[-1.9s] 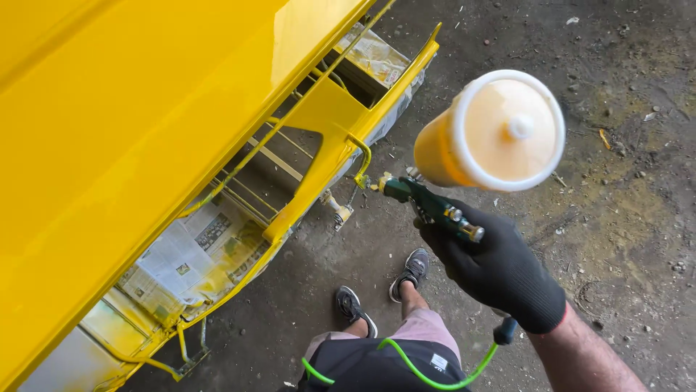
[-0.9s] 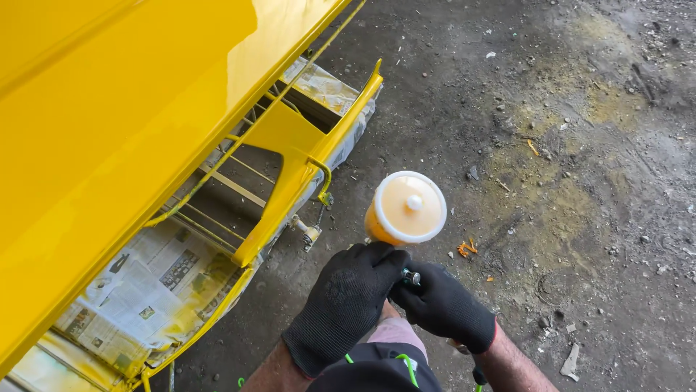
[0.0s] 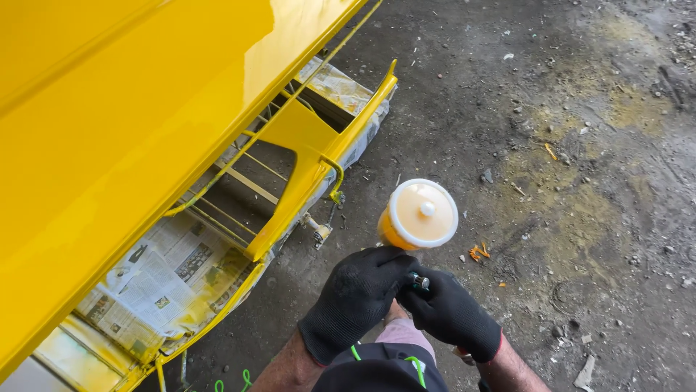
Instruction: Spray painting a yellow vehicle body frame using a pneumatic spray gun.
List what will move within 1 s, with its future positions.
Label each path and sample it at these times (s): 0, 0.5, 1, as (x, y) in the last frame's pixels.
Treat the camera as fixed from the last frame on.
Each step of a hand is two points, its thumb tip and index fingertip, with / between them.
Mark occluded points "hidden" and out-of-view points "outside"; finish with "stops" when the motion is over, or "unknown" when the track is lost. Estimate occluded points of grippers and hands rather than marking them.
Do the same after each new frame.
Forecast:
spray gun with paint cup: (409, 236) (417, 178) (425, 117)
green coiled air hose: (246, 379) (274, 323) (368, 243)
left hand: (402, 282)/(411, 260) (326, 311)/(321, 310) (321, 347)/(305, 358)
right hand: (402, 292)/(401, 293) (403, 227)/(399, 202) (408, 156)/(411, 139)

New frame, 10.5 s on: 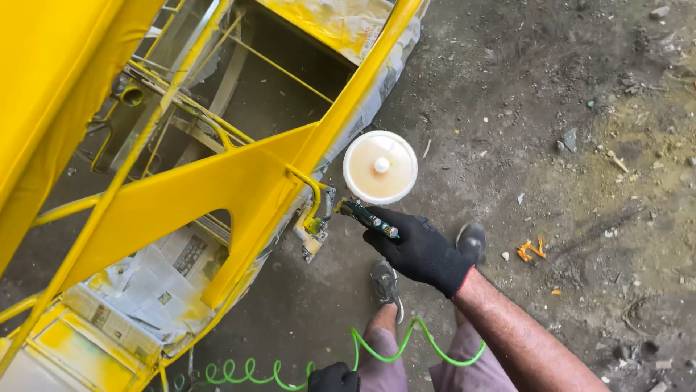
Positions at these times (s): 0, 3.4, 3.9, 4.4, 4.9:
spray gun with paint cup: (373, 196) hidden hidden hidden (351, 260)
right hand: (369, 240)/(363, 210) (290, 143)/(306, 152) (306, 125)/(312, 128) (326, 144)/(311, 120) (375, 296)/(367, 251)

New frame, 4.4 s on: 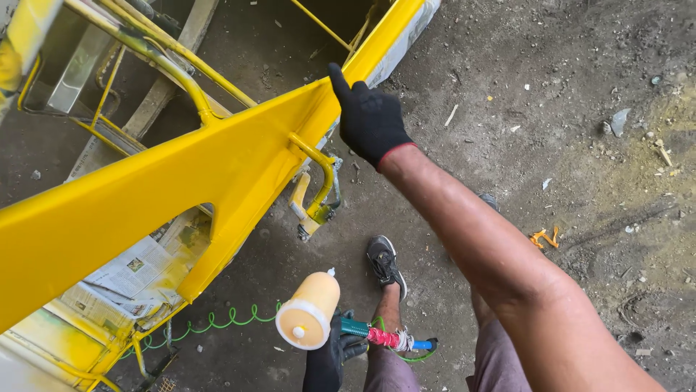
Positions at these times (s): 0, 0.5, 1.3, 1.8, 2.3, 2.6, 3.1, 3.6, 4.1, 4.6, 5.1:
spray gun with paint cup: hidden (372, 269) (517, 232) (465, 223) (499, 180) (534, 98) outside (572, 112) (470, 283) (468, 243) (420, 331)
green coiled air hose: hidden (285, 331) (334, 362) (327, 380) outside outside (371, 319) (367, 361) outside outside outside
right hand: (351, 113)/(334, 75) (402, 320)/(397, 266) (488, 316)/(493, 251) (451, 308)/(441, 245) (472, 265)/(469, 229) (522, 212)/(518, 172) (493, 100)/(493, 80) (580, 247)/(559, 197) (448, 349)/(451, 312) (429, 307)/(436, 278) (413, 386)/(407, 348)

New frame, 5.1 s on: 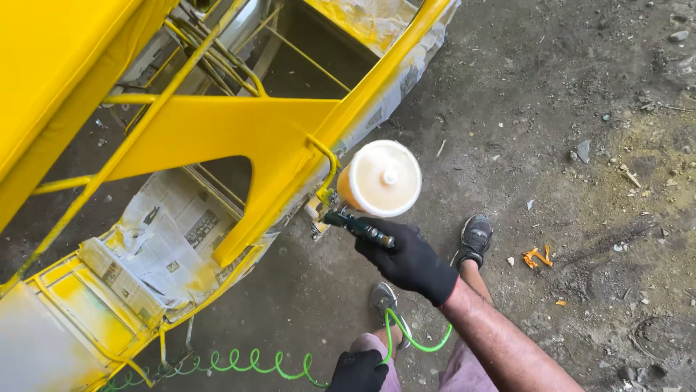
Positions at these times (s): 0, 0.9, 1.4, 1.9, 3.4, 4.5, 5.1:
spray gun with paint cup: (368, 205) (459, 103) (454, 72) outside (413, 131) (456, 75) outside
green coiled air hose: (307, 365) hidden hidden hidden (445, 148) (457, 121) (460, 52)
right hand: (362, 241)/(360, 220) (437, 135)/(438, 122) (440, 104)/(443, 96) (517, 21)/(526, 5) (443, 19)/(440, 18) (459, 85)/(456, 75) outside

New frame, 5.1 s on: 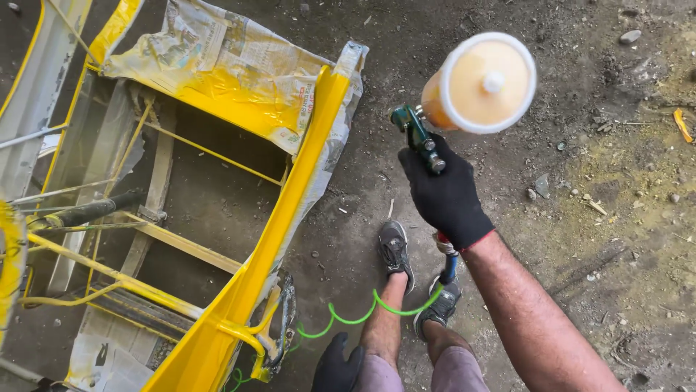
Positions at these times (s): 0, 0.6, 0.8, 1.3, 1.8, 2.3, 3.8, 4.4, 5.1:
spray gun with paint cup: (444, 114) (437, 67) (436, 97) (446, 74) (391, 231) (340, 309) outside outside outside
green coiled air hose: (353, 320) (377, 331) (384, 334) (386, 321) (397, 356) (390, 384) outside outside outside
left hand: (359, 350)/(343, 334) (359, 348)/(358, 335) (354, 353)/(357, 349) (376, 344)/(374, 337) (388, 371)/(385, 366) outside outside outside outside
right hand: (402, 159)/(411, 141) (401, 119)/(408, 111) (406, 151)/(413, 134) (406, 141)/(413, 110) (383, 276)/(384, 252) (354, 356)/(353, 338) outside outside outside

